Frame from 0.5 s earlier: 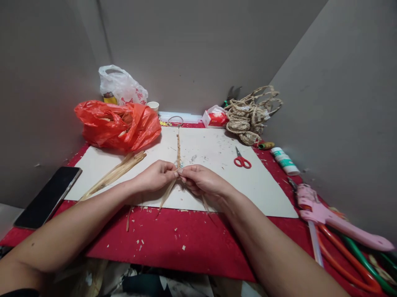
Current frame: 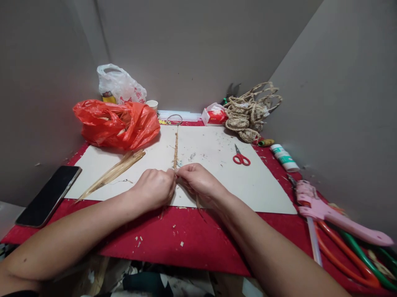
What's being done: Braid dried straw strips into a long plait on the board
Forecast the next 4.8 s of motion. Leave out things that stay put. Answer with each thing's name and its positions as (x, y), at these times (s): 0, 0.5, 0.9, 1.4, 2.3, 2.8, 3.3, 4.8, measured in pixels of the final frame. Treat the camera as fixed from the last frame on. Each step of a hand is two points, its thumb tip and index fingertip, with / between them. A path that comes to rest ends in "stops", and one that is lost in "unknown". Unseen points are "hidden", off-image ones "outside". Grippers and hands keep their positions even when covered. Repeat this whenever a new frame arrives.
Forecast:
left hand: (174, 182)/(170, 181) (189, 211)/(184, 213) (174, 164)/(172, 167) (176, 170)/(172, 179) (180, 170)/(172, 178) (181, 171)/(178, 179) (180, 174)/(176, 185) (122, 161)/(119, 164)
right hand: (175, 173)/(181, 182) (174, 173)/(176, 179) (174, 170)/(179, 176) (177, 175)/(178, 182) (179, 181)/(183, 194) (176, 181)/(187, 196) (171, 170)/(183, 184) (174, 170)/(187, 179)

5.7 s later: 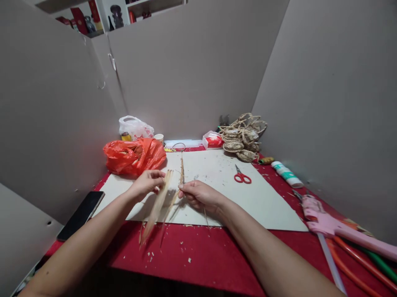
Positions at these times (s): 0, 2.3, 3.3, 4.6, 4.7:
wide dried straw strip: (158, 206) hidden (173, 212) (93, 137) (86, 129)
left hand: (166, 184)/(166, 180) (107, 153)/(112, 149) (177, 186)/(172, 186) unknown

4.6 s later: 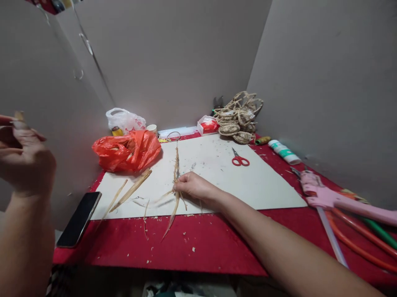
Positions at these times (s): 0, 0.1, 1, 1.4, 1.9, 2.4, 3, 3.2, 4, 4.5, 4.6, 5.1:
wide dried straw strip: (71, 137) (60, 129) (168, 193) hidden hidden hidden hidden hidden hidden hidden hidden hidden
right hand: (174, 189)/(181, 193) (173, 189)/(181, 192) (172, 186)/(181, 190) (172, 184)/(175, 188) (174, 180)/(174, 185) (174, 181)/(175, 186) (175, 181)/(176, 188) (175, 181)/(177, 189) (176, 181)/(179, 189) (172, 187)/(183, 194) (171, 187)/(181, 195) (173, 185)/(177, 191)

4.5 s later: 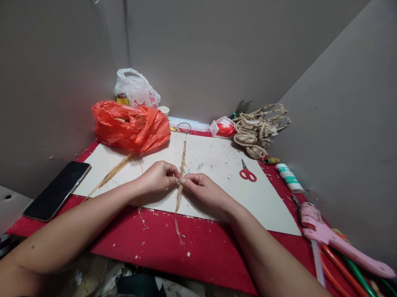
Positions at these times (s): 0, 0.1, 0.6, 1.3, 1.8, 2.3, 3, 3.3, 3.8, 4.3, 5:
straw plait: (183, 166) (182, 166) (184, 164) (186, 166) (191, 166) (188, 165) (187, 166) (188, 166) (188, 166) (188, 166) (183, 167)
left hand: (178, 182)/(180, 184) (176, 181)/(179, 184) (177, 181)/(181, 181) (182, 183)/(184, 179) (188, 196)/(189, 179) (186, 179)/(185, 185) (189, 182)/(185, 189) (190, 181)/(184, 189) (188, 182)/(186, 189) (190, 180)/(180, 187) (187, 182)/(183, 193)
right hand: (179, 181)/(188, 191) (178, 181)/(186, 192) (181, 179)/(184, 187) (180, 178)/(190, 185) (184, 179)/(196, 185) (185, 179)/(189, 186) (186, 185)/(189, 193) (188, 185)/(190, 193) (187, 185)/(188, 197) (187, 191)/(186, 196) (179, 179)/(186, 196)

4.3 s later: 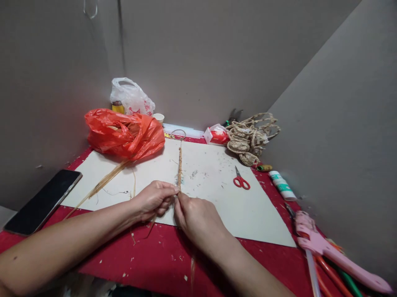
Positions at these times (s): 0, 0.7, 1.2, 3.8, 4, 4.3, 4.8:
straw plait: (180, 175) (175, 176) (173, 178) (183, 174) (184, 175) (183, 174) (179, 176)
left hand: (182, 190)/(172, 198) (178, 192)/(175, 204) (174, 198)/(175, 207) unknown
right hand: (179, 201)/(179, 205) (170, 189)/(178, 206) (170, 191)/(179, 203) (176, 193)/(179, 197) (176, 193)/(180, 197) (176, 194)/(178, 199) (174, 198)/(176, 207)

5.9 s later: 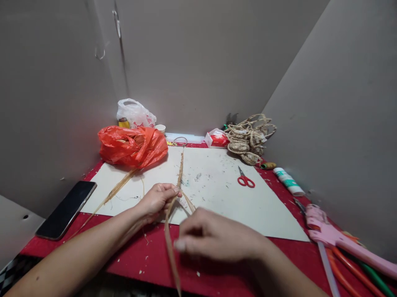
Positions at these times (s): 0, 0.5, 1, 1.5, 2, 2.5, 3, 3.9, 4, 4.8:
straw plait: (181, 177) (181, 179) (179, 180) (178, 181) (181, 179) (183, 179) (187, 179) stops
long dried straw strip: (119, 186) (119, 186) (119, 186) (119, 186) (117, 189) (114, 192) (111, 197) (124, 185) (124, 185) (123, 181)
left hand: (183, 189)/(180, 197) (186, 195)/(183, 206) (175, 198)/(173, 207) (180, 231)/(173, 237) (144, 185)/(140, 187) (150, 167)/(146, 169) (139, 174)/(141, 172) (134, 208)/(134, 207) (138, 216)/(137, 217) (125, 178)/(121, 178)
right hand: (180, 234)/(194, 246) (175, 192)/(185, 206) (174, 192)/(183, 206) (175, 193)/(181, 204) (177, 192)/(184, 202) (181, 189)/(186, 200) (185, 187)/(190, 197) (189, 185)/(193, 194) stops

